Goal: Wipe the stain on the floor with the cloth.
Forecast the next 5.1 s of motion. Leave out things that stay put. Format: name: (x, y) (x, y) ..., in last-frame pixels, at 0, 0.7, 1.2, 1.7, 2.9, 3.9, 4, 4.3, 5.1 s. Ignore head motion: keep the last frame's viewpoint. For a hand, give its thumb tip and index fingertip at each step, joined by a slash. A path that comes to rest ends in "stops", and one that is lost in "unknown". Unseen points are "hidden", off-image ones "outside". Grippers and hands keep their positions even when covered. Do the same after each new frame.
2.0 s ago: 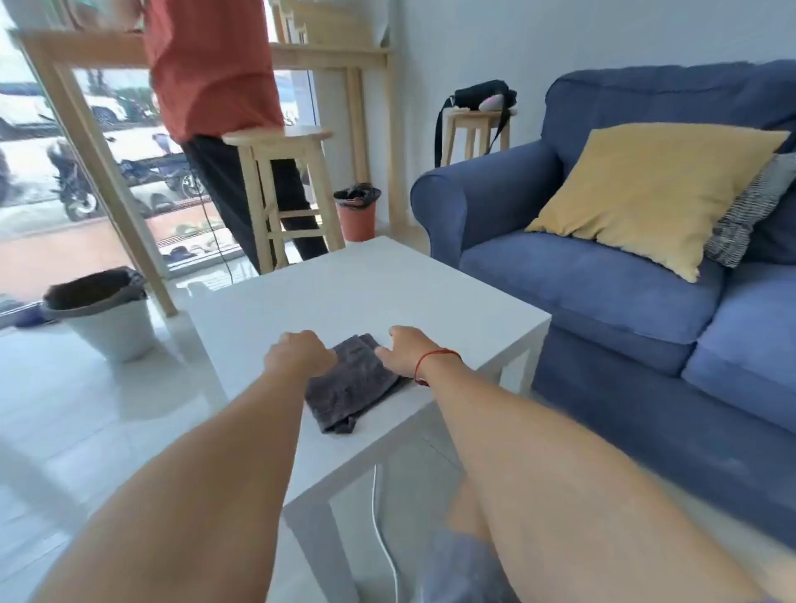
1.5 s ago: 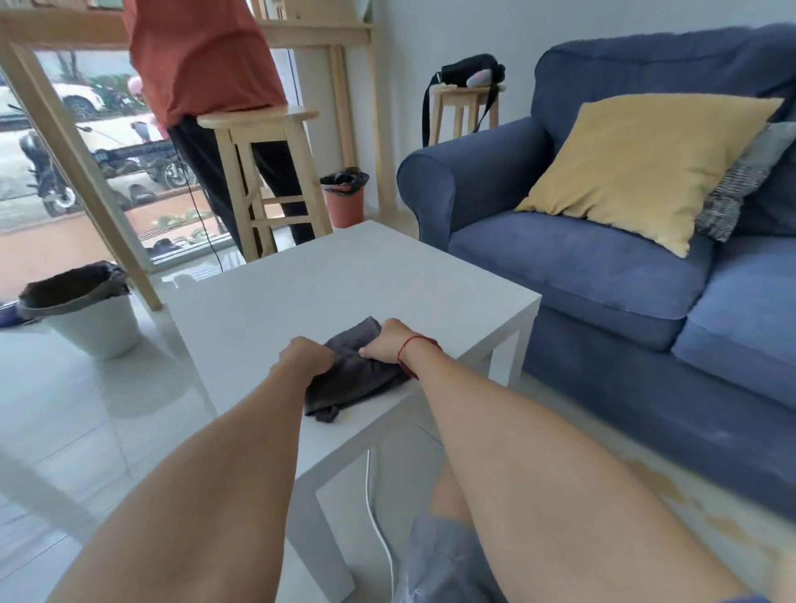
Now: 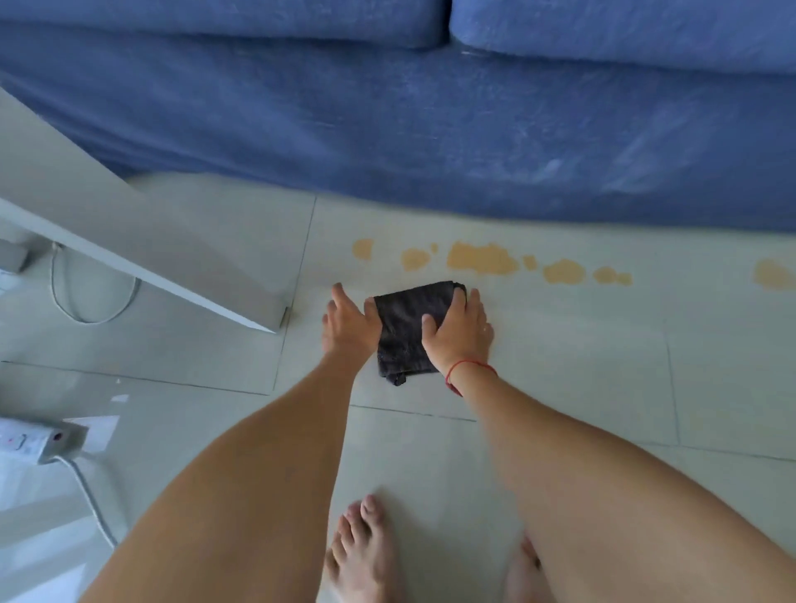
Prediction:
dark gray cloth: (415, 329) (434, 309) (405, 303) (432, 271) (406, 269) (495, 269) (486, 265) (490, 301) (468, 290)
left hand: (368, 297)/(337, 284) (339, 289)/(317, 264) (338, 290)/(316, 266) (332, 290)/(314, 265) (328, 293)/(312, 268) (406, 266)/(393, 239) (407, 266)/(395, 240) (410, 265)/(397, 238) (385, 270)/(363, 247)
right hand: (430, 315)/(459, 291) (424, 299)/(428, 275) (376, 302)/(386, 275) (411, 257)/(420, 236) (372, 265)/(382, 242) (474, 255)/(482, 234) (462, 252)/(469, 231) (472, 299)/(470, 279) (448, 289)/(443, 269)

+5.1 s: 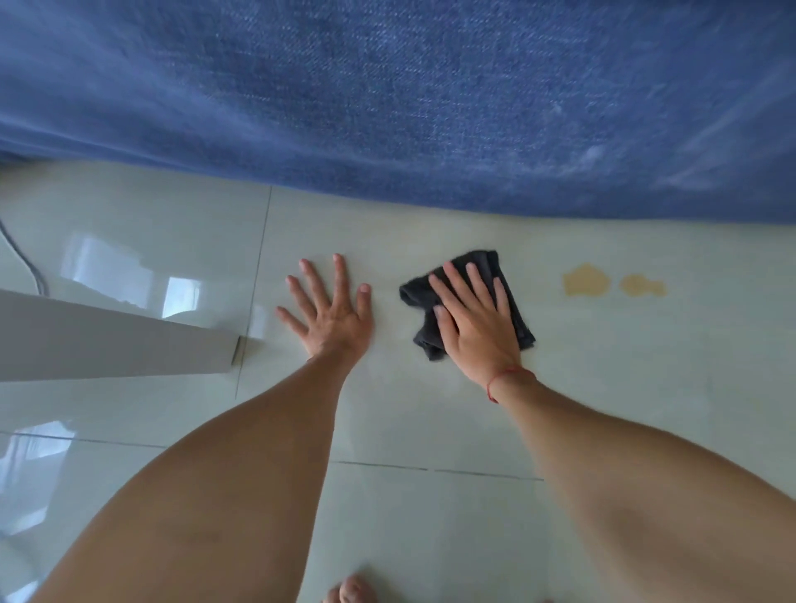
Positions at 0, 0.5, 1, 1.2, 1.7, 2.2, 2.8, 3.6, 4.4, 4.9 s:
dark gray cloth: (468, 306) (438, 258) (533, 348) (622, 357) (555, 314) (599, 299) (631, 328) (517, 269) (480, 274) (451, 309)
left hand: (363, 285)/(335, 255) (364, 285)/(334, 253) (458, 278)/(447, 240) (484, 288)/(467, 251) (484, 287)/(468, 248) (484, 287)/(469, 251) (484, 286)/(471, 248) (386, 295)/(375, 259) (383, 294)/(373, 257) (386, 276)/(369, 282)
right hand: (443, 309)/(436, 281) (402, 248)/(405, 220) (516, 341)/(515, 315) (611, 338)/(619, 312) (531, 306)/(531, 282) (575, 273)/(592, 251) (616, 304)/(626, 281) (488, 254)/(494, 224) (453, 257)/(462, 228) (468, 279)/(494, 256)

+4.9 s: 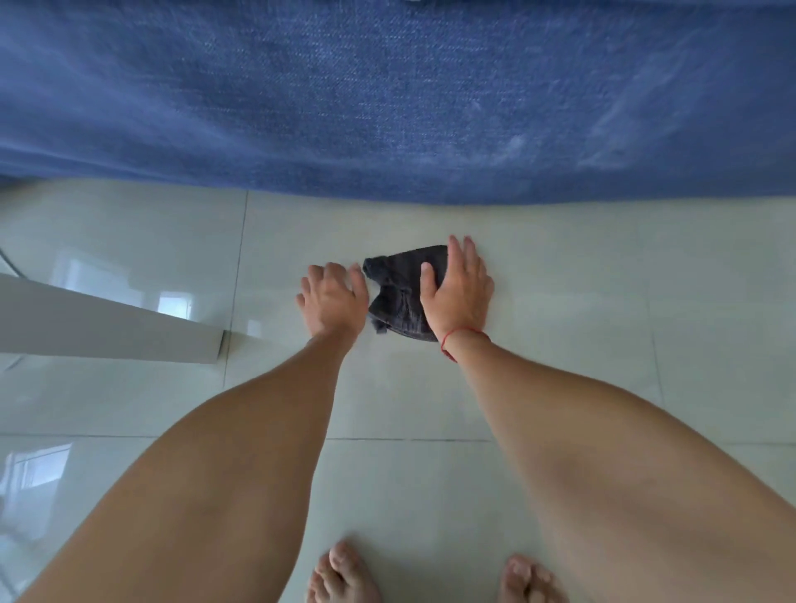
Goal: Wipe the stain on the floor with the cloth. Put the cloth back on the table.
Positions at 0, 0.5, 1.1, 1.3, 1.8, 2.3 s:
dark gray cloth: (417, 292) (420, 293) (415, 397) (397, 334) hidden hidden
left hand: (354, 266)/(341, 274) (402, 277)/(374, 268) (380, 389)/(369, 389) (341, 292)/(350, 305) unknown
right hand: (428, 263)/(452, 242) (433, 279)/(456, 283) (437, 372)/(452, 368) (450, 280)/(458, 274) unknown

